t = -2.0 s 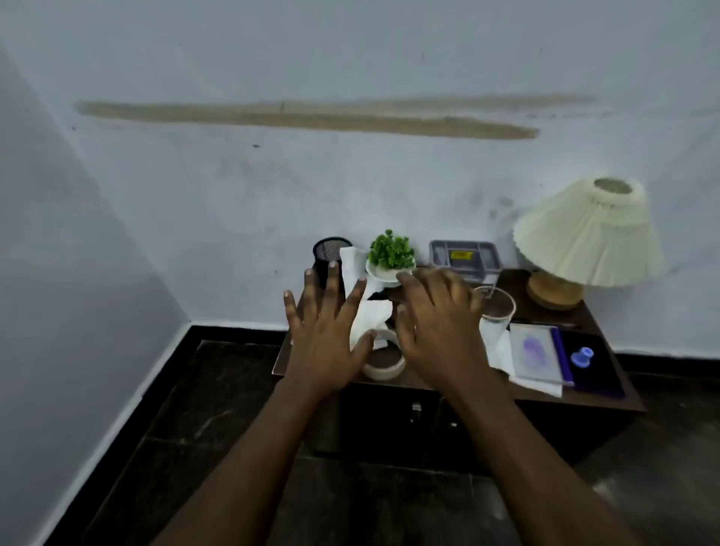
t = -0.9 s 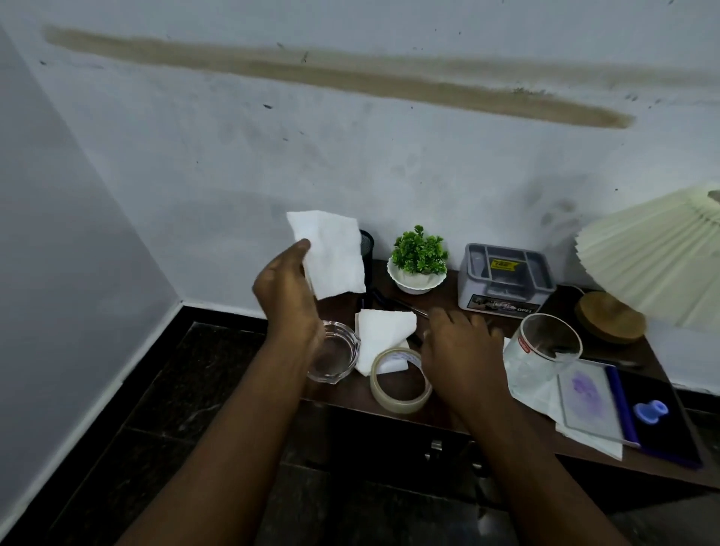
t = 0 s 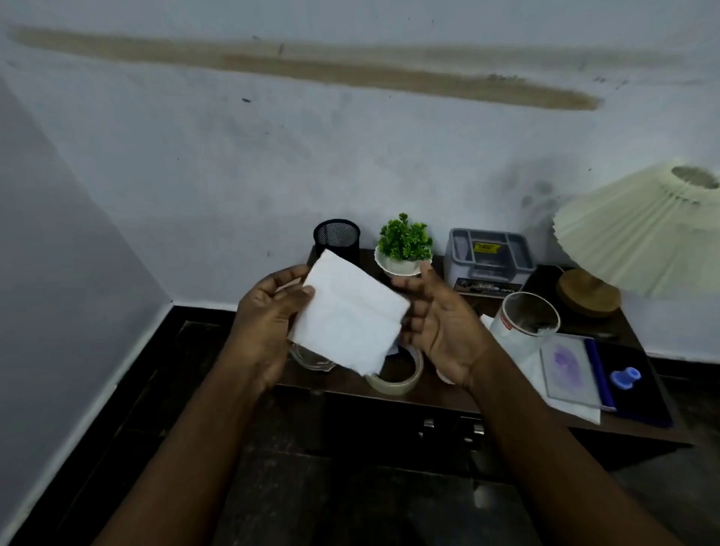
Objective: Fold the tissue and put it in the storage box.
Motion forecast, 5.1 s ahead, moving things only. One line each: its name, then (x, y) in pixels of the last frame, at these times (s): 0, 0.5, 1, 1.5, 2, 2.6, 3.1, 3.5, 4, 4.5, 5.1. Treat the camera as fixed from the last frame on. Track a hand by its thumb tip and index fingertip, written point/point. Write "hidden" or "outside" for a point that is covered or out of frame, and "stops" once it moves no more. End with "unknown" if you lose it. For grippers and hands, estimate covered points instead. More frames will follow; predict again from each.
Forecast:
white tissue: (350, 314) (319, 332) (316, 336) (314, 337) (327, 327) (326, 304) (367, 292) (398, 350) (396, 361) (384, 361) (384, 361)
white tissue: (393, 348) (375, 320) (382, 303) (377, 304) (371, 251) (324, 293) (367, 288) (395, 346) (394, 355) (377, 358) (377, 358)
pair of dark pens: (390, 290) (390, 290) (390, 290) (390, 290) (390, 290) (390, 290) (390, 290) (390, 290) (377, 282) (342, 262) (259, 280)
left hand: (311, 292)/(308, 273) (282, 325)/(276, 314) (276, 337)/(270, 315) (274, 334)/(270, 316) (295, 318)/(276, 284) (317, 299)/(302, 276) (348, 304)/(359, 281) (378, 337)/(373, 308) (386, 329)/(383, 315) (345, 286)/(337, 282) (273, 271)/(281, 275)
right hand: (419, 266)/(392, 284) (386, 319)/(379, 316) (401, 299)/(402, 276) (394, 316)/(387, 308) (398, 281)/(395, 261) (385, 312)/(374, 305) (427, 325)/(425, 330) (435, 303)/(427, 309) (405, 302)/(403, 302) (384, 285)/(382, 286) (335, 253)/(335, 232)

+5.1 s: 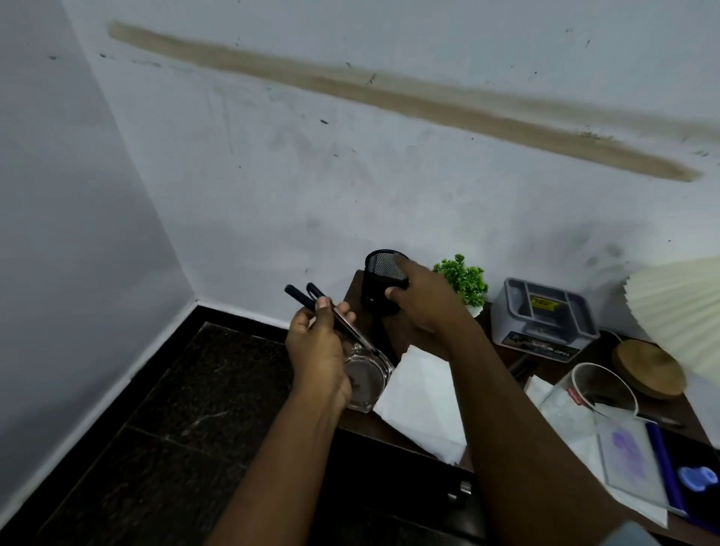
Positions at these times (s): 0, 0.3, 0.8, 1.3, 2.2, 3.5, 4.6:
black mesh pen holder: (384, 281) (400, 253) (449, 377) (456, 389) (462, 373) (408, 341) (428, 360)
pair of dark pens: (330, 315) (306, 299) (375, 293) (462, 314) (440, 352) (389, 303) hidden
dark pen: (521, 366) (521, 366) (521, 366) hidden hidden (499, 314) hidden
left hand: (327, 299)/(335, 304) (316, 290)/(315, 287) (392, 296)/(386, 283) (466, 332)/(469, 311) (489, 418)/(440, 296) (418, 357)/(405, 298) (431, 377)/(431, 316)
right hand: (390, 288)/(390, 265) (410, 271)/(411, 273) (463, 397)/(460, 396) (485, 345)/(490, 303) (508, 367)/(502, 353) (504, 311)/(501, 298) (483, 363)/(479, 353)

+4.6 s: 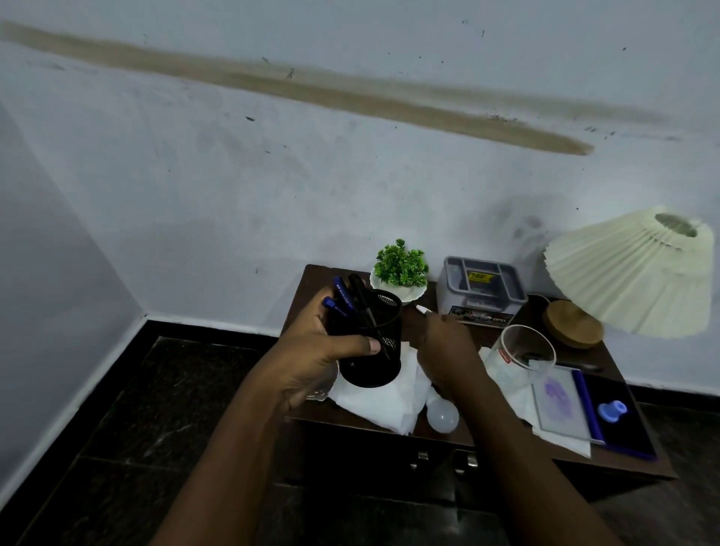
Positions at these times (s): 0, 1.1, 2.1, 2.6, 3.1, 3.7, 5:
black mesh pen holder: (369, 340) (368, 343) (406, 344) (451, 357) (441, 353) (415, 347) (255, 310)
gray pen with white band: (432, 315) (410, 255) (404, 316) (449, 326) (438, 324) (411, 317) (240, 289)
black pen: (578, 366) (578, 366) hidden hidden (546, 314) (528, 255) (242, 271)
left hand: (374, 355)/(370, 299) (376, 353)/(366, 301) (411, 365)/(403, 302) (452, 375)/(444, 313) (446, 374)/(435, 307) (425, 368)/(413, 297) (276, 327)/(250, 271)
right hand: (428, 338)/(425, 330) (407, 271)/(406, 268) (563, 284)/(543, 280) (541, 354)/(538, 357) (537, 327)/(534, 328) (544, 240)/(550, 212) (361, 324)/(352, 332)

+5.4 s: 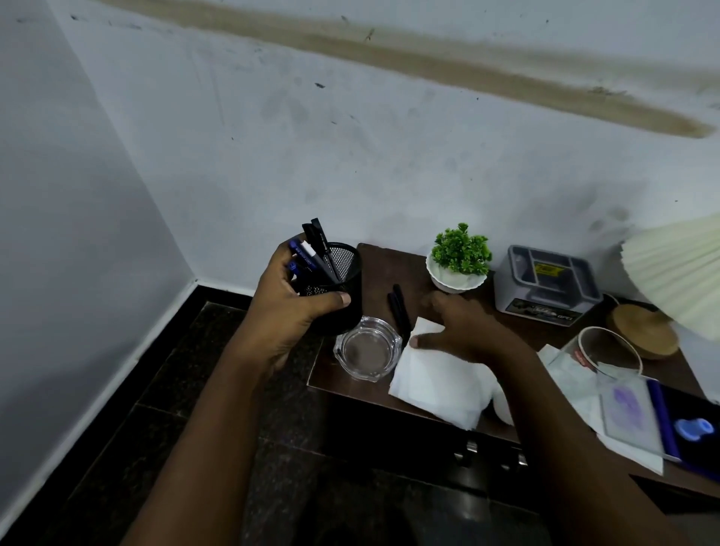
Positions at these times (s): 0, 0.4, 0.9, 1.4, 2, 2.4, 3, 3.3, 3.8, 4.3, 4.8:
white tissue: (443, 378) (471, 371) (465, 370) stops
white tissue: (440, 376) (469, 372) stops
black mesh pen holder: (332, 288) (348, 290) (361, 295) (361, 296) (381, 306) (374, 305) (379, 306) (381, 306) (389, 309) (368, 319) (359, 319)
gray pen with white band: (318, 260) (333, 261) (344, 266) (344, 268) (369, 279) (361, 271) (367, 272) (370, 273) (363, 270) hidden hidden
black pen: (323, 242) (338, 243) (350, 248) (349, 249) hidden hidden hidden hidden hidden hidden hidden
pair of black pens: (399, 313) (399, 313) (403, 309) (412, 267) (394, 213) (373, 237) (379, 262) (389, 259) hidden hidden hidden
left hand: (348, 302)/(329, 249) (364, 304)/(342, 248) (370, 310)/(356, 252) (369, 314)/(354, 252) (389, 328)/(376, 261) (383, 322)/(369, 258) (386, 326)/(375, 258) (386, 324)/(372, 254) (381, 305)/(373, 252) (350, 251)/(348, 254) (344, 249)/(342, 242)
right hand: (409, 343)/(428, 313) (451, 363)/(449, 316) (420, 325)/(424, 319) (428, 283)/(419, 278) (393, 242)/(392, 233) (378, 259)/(372, 249) (397, 254)/(393, 236) (396, 265)/(389, 243) (383, 328)/(374, 255) (374, 353)/(360, 266) (367, 350)/(361, 266)

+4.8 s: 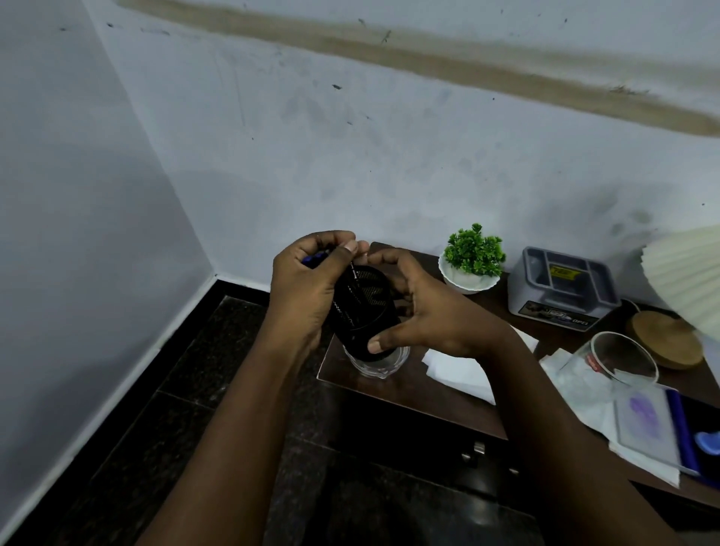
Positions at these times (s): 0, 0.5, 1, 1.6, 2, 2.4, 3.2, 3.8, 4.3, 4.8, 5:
black mesh pen holder: (366, 314) (367, 319) (367, 316) (390, 279) (418, 269) (405, 259) (401, 250) stops
left hand: (354, 246)/(352, 240) (360, 252)/(347, 231) (357, 247)/(345, 235) (326, 242)/(332, 251) (322, 257)/(329, 260) (310, 245)/(321, 254) (312, 247)/(320, 251) (322, 250)/(331, 253) (326, 254)/(335, 256) (326, 255)/(334, 257) (343, 251)/(349, 252)
right hand: (374, 345)/(370, 263) (372, 344)/(364, 280) (372, 340)/(365, 276) (378, 297)/(403, 248) (396, 280)/(435, 254) (382, 268)/(422, 254) (380, 261)/(418, 238) (470, 246)/(480, 219) (458, 256)/(475, 236) (452, 253)/(482, 224) (490, 247)/(507, 236)

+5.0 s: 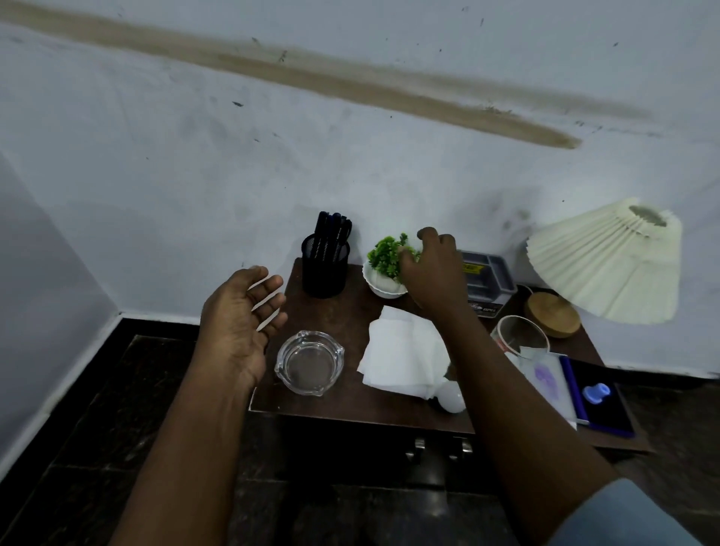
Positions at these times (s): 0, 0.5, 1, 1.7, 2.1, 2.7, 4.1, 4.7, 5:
gray plastic storage box: (485, 283) (486, 280) (431, 256) (324, 357) (350, 358) stops
clear glass ashtray: (309, 362) (309, 362) (322, 359) (253, 296) (372, 282) (536, 425) (506, 400) (512, 398) (515, 396)
clear drinking glass: (519, 342) (519, 342) (519, 342) (519, 342) (504, 340) (567, 314) (491, 365) stops
left hand: (263, 271)/(271, 272) (335, 318)/(319, 296) (348, 394)/(313, 316) (288, 311)/(216, 255) (396, 314)/(340, 219) (545, 473)/(524, 372) (508, 427)/(481, 313) (510, 423)/(481, 308) (519, 418)/(481, 306)
right hand: (407, 252)/(421, 241) (452, 280)/(447, 272) (426, 293)/(421, 281) (348, 399)/(331, 376) (496, 326)/(499, 315) (573, 305)/(623, 277) (483, 378)/(510, 320) (602, 341)/(602, 334) (589, 391)/(597, 379)

